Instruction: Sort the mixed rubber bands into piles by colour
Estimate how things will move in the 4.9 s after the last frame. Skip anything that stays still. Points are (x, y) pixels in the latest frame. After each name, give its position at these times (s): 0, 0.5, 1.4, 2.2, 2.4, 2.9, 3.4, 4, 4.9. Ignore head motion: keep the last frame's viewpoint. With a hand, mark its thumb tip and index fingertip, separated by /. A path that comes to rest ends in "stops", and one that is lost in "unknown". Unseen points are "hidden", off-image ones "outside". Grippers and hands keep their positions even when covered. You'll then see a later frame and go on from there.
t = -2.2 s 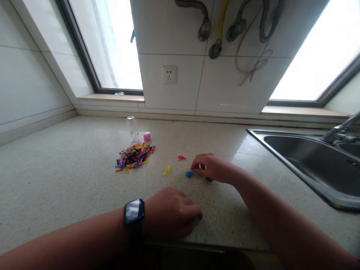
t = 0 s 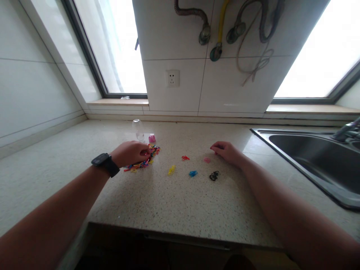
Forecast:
red rubber band: (150, 153) (158, 152) (183, 156) hidden hidden hidden hidden hidden hidden
yellow rubber band: hidden hidden hidden hidden hidden hidden (155, 152) (163, 151) (173, 169)
left hand: (150, 156)/(148, 156) (157, 152)/(154, 153) (183, 154)/(182, 154) (128, 142)/(129, 147) (131, 143)/(130, 149) stops
right hand: (212, 148)/(211, 150) (211, 147)/(210, 149) (209, 148)/(208, 150) (210, 149)/(209, 151) (207, 148)/(206, 149) (164, 151)/(163, 150) (156, 153)/(157, 151) (164, 152)/(165, 151) (189, 159)/(191, 161)

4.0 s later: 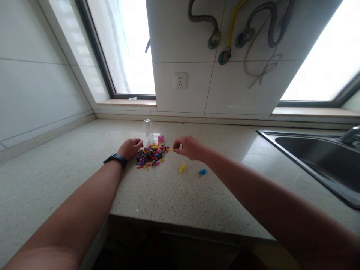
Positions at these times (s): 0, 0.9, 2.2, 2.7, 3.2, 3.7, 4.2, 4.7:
yellow rubber band: (174, 151) (184, 168) hidden hidden hidden hidden hidden hidden
pink rubber band: hidden hidden (161, 149) (188, 152) (215, 160) (220, 160) hidden hidden
left hand: (143, 142)/(142, 148) (143, 143)/(142, 148) (162, 150)/(158, 148) (188, 152)/(184, 151) (218, 161)/(210, 159) (215, 167)/(210, 167) (199, 211)/(204, 214) (202, 215)/(202, 216)
right hand: (175, 151)/(175, 151) (199, 159)/(200, 160) (228, 148)/(225, 151) (227, 146)/(224, 149) (227, 146)/(224, 149) (227, 146)/(224, 149) (227, 146)/(225, 150) (215, 141)/(213, 143)

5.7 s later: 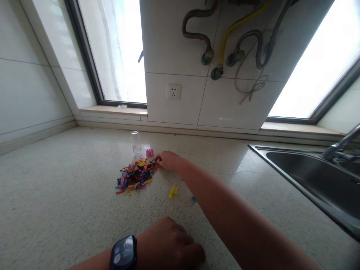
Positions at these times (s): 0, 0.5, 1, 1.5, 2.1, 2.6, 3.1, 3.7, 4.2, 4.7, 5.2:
black rubber band: (156, 161) (157, 161) (159, 165) (171, 162) (219, 195) (218, 200) hidden hidden hidden hidden hidden
pink rubber band: hidden hidden hidden hidden hidden hidden hidden hidden hidden (142, 163) (179, 174)
left hand: (200, 268)/(196, 260) (194, 269)/(199, 264) outside/(201, 263) (192, 269)/(200, 262) (192, 264)/(196, 266) (193, 264)/(197, 266) (193, 269)/(198, 267) (177, 230)/(182, 228) (146, 163)/(150, 159) (143, 162)/(143, 162) (182, 173)/(179, 172)
right hand: (158, 164)/(155, 162) (159, 163)/(158, 162) (162, 165)/(159, 164) (172, 161)/(170, 161) (220, 191)/(217, 191) (225, 193)/(220, 191) (221, 175)/(217, 176) (219, 175)/(216, 176) (221, 173)/(217, 174) stops

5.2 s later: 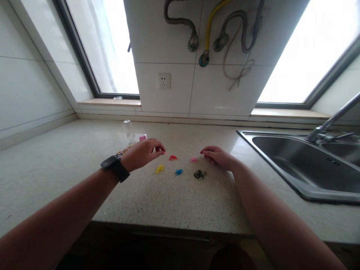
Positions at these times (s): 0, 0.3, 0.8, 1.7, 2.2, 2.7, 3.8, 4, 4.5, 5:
pink rubber band: (164, 153) (188, 154) (193, 158) (194, 159) hidden hidden hidden hidden hidden hidden
blue rubber band: hidden hidden hidden hidden hidden hidden (136, 155) (136, 154) (161, 151) (181, 167)
left hand: (165, 151)/(164, 152) (188, 153)/(187, 153) (193, 156)/(192, 156) (171, 214)/(173, 214) (173, 214)/(175, 212) (173, 214)/(171, 213) (173, 214)/(169, 212) (173, 213)/(170, 212) stops
right hand: (203, 153)/(200, 154) (203, 152)/(201, 154) (203, 152)/(201, 154) (198, 152)/(196, 153) (151, 155)/(150, 154) (138, 156)/(141, 155) (138, 156)/(138, 155) (138, 156)/(138, 155) (164, 151)/(164, 152) (184, 166)/(183, 167)

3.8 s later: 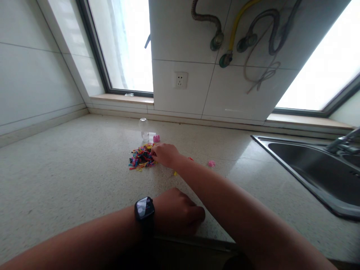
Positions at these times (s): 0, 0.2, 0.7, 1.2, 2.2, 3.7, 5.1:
blue rubber band: (151, 155) (152, 154) (179, 153) (199, 172) (198, 174) hidden hidden
red rubber band: hidden hidden hidden hidden hidden (151, 152) (182, 162)
left hand: (198, 223)/(193, 221) (198, 222)/(194, 220) (196, 224)/(197, 220) (195, 223)/(196, 222) (194, 222)/(197, 222) (154, 152)/(150, 151) (183, 163)/(182, 161)
right hand: (154, 156)/(153, 155) (154, 156)/(153, 155) (183, 154)/(182, 154) (204, 171)/(202, 172) (213, 159)/(210, 160) stops

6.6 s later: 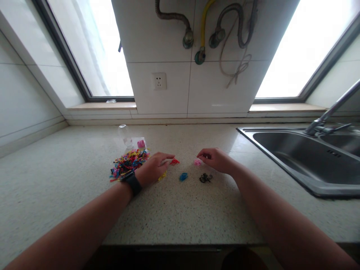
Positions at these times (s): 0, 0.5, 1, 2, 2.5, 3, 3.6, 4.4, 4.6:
pink rubber band: hidden hidden hidden (134, 169) (172, 139) (202, 156) (199, 162) hidden hidden
left hand: (169, 162)/(175, 158) (201, 235)/(204, 234) (205, 251)/(202, 238) (208, 257)/(205, 249) (209, 257)/(207, 248) (207, 254)/(203, 246) (205, 252)/(203, 247) (172, 180)/(175, 178) (149, 156)/(148, 155)
right hand: (201, 158)/(198, 159) (200, 157)/(198, 158) (177, 159)/(175, 158) (135, 170)/(137, 168) (170, 138)/(172, 140) (202, 157)/(203, 158) (201, 157)/(201, 157) (207, 151)/(206, 152) (207, 151)/(206, 153)

